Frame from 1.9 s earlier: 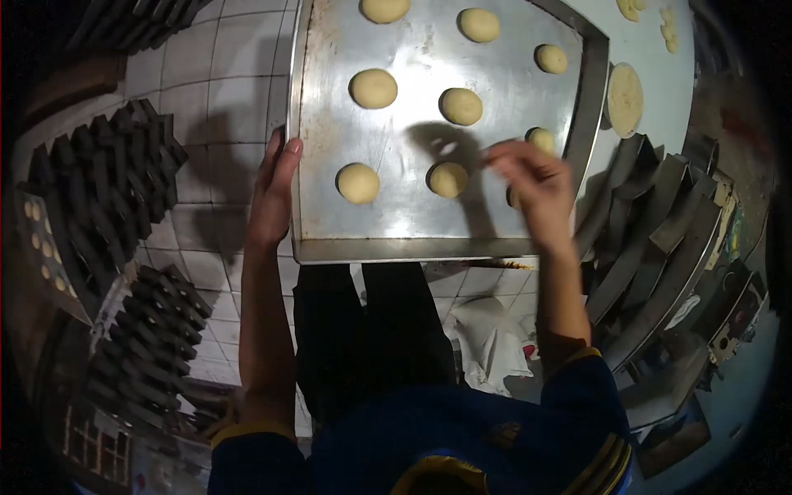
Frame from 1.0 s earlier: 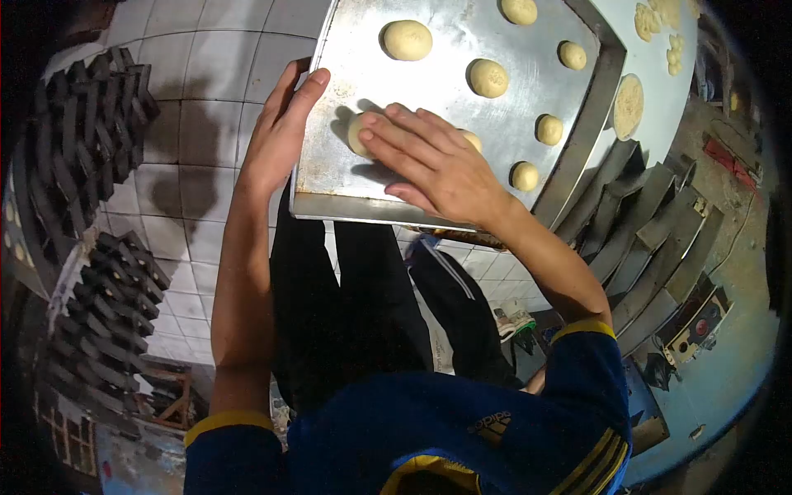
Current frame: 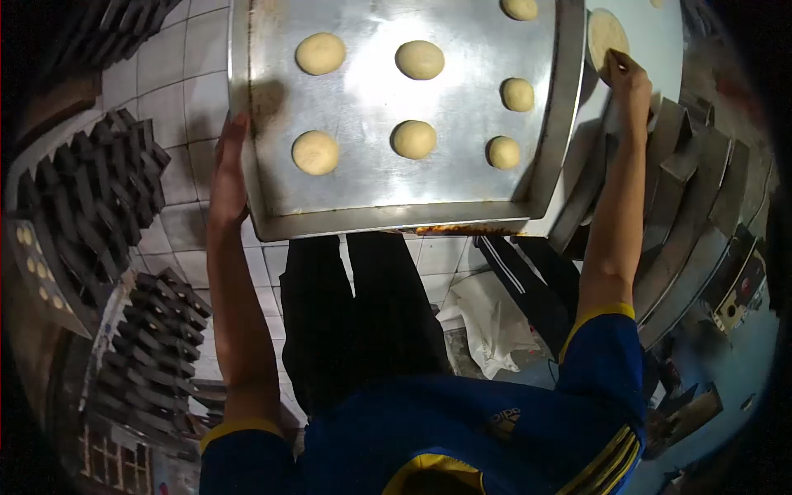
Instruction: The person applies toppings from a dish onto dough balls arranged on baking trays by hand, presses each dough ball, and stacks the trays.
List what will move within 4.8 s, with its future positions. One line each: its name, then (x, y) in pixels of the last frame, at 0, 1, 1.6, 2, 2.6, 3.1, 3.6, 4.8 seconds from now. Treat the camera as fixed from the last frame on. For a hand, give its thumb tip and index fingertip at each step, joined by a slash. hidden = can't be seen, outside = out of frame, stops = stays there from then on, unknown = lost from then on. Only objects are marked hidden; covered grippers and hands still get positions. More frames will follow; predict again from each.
left hand: (239, 120)/(240, 113) (235, 119)/(244, 115) (234, 115)/(246, 116) (231, 118)/(245, 117) (230, 123)/(251, 117) (226, 121)/(235, 118) (222, 125)/(234, 120) (220, 130)/(229, 122)
right hand: (611, 55)/(614, 55) (428, 157)/(414, 136) (414, 194)/(396, 133) (445, 155)/(429, 97) (611, 29)/(611, 31) (548, 105)/(548, 97) (529, 115)/(543, 93) (614, 51)/(609, 49)

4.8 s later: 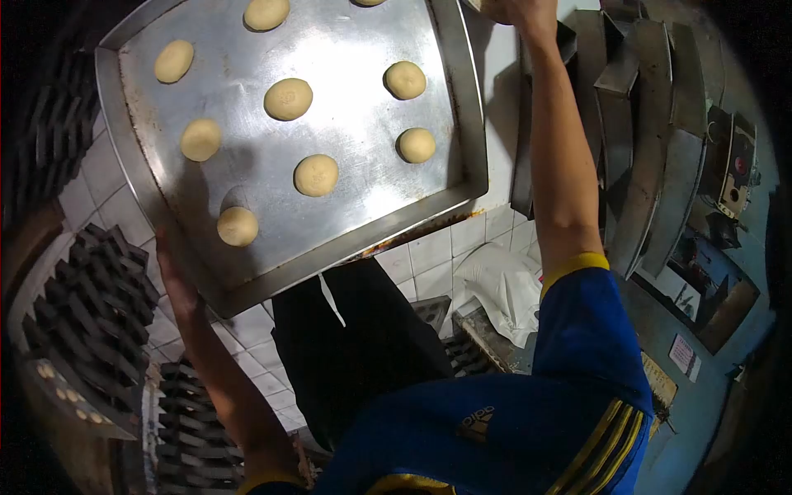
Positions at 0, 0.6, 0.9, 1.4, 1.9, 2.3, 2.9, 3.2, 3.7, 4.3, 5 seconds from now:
shiny silver baking tray with dough balls: (290, 104) (287, 104) (288, 102) (290, 101) (284, 108) (125, 316) (74, 415) (73, 414) (68, 408) stops
left hand: (157, 237)/(166, 221) (153, 232)/(173, 213) (154, 230)/(171, 212) (157, 231)/(172, 216) (186, 256)/(190, 239) (185, 443)/(177, 421) (122, 450)/(116, 440) (108, 443)/(107, 434) outside outside (229, 484)/(223, 474)
right hand: outside (439, 158)/(433, 145) (433, 167)/(433, 144) (415, 166)/(454, 111) (572, 182)/(575, 138) (570, 158)/outside unknown

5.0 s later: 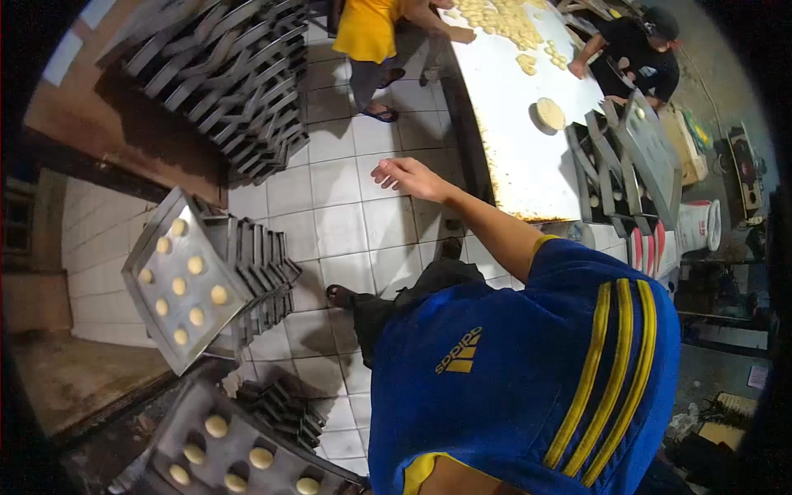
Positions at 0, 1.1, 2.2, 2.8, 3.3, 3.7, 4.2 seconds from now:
dark-rimmed baking tray with dough balls: (235, 476) (481, 159) (479, 173) stops
left hand: (317, 450)/(313, 441) (461, 200)/(452, 193) (437, 174)/(437, 178) stops
right hand: (382, 163)/(376, 177) (570, 163)/(569, 163) (551, 112)/(552, 112) (522, 117)/(519, 114) (514, 126)/(516, 110) (549, 111)/(549, 108) (551, 108)/(550, 110)

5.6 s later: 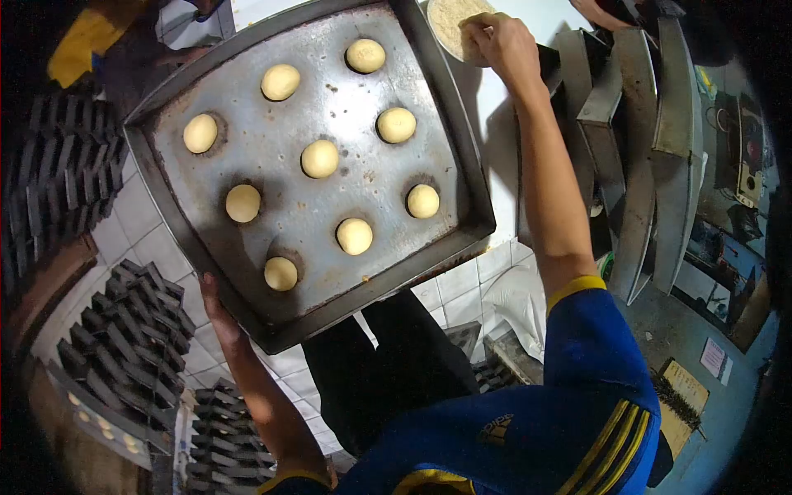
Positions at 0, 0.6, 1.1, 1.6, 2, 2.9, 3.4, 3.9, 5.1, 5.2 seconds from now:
right hand: (473, 25)/(476, 15) (454, 33)/(447, 32) (335, 168)/(324, 158) (324, 205)/(302, 146) (415, 42)/(422, 12) (475, 14)/(478, 10) (284, 77)/(282, 67) (276, 102)/(269, 64) (436, 13)/(435, 11) (372, 55)/(365, 50)

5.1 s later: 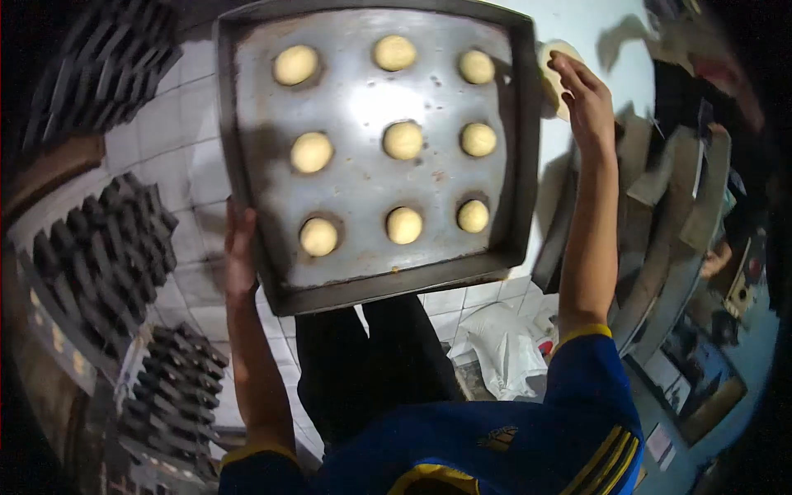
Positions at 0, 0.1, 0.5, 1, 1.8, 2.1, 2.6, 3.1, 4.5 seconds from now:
dark-rimmed baking tray with dough balls: (398, 141) (399, 142) (389, 144) (388, 149) (398, 141) (398, 141) (388, 151) (365, 169) (399, 141)
left hand: (248, 216)/(236, 204) (240, 212)/(237, 201) (249, 209)/(244, 192) (249, 209)/(247, 192) (246, 213)/(237, 193) (244, 209)/(243, 190) (241, 206)/(240, 189) (243, 209)/(251, 193) (245, 210)/(241, 195)
right hand: (558, 62)/(552, 57) (504, 74)/(494, 65) (313, 159)/(308, 151) (317, 198)/(299, 145) (569, 81)/(572, 77) (582, 77)/(582, 74) (363, 238)/(357, 226) (335, 259)/(312, 248) (567, 72)/(570, 70)

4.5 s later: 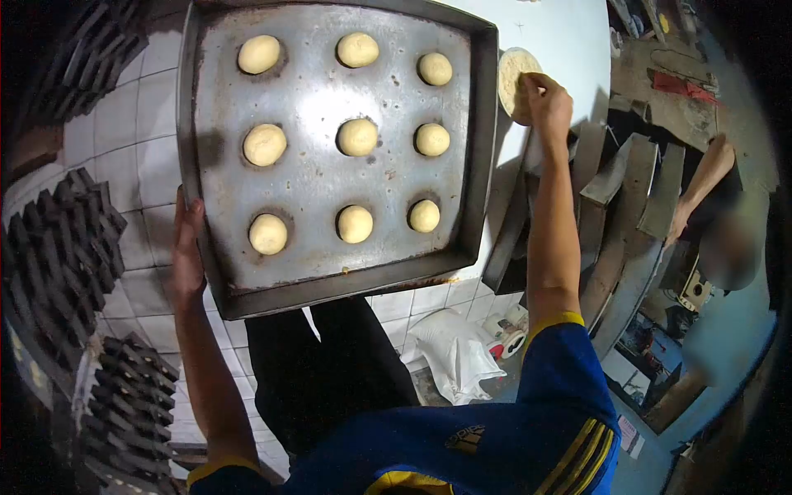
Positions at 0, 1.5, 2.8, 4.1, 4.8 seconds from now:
right hand: (525, 78)/(528, 77) (260, 61)/(258, 11) (381, 236)/(374, 222) (553, 84)/(554, 71) (516, 97)/(514, 76)

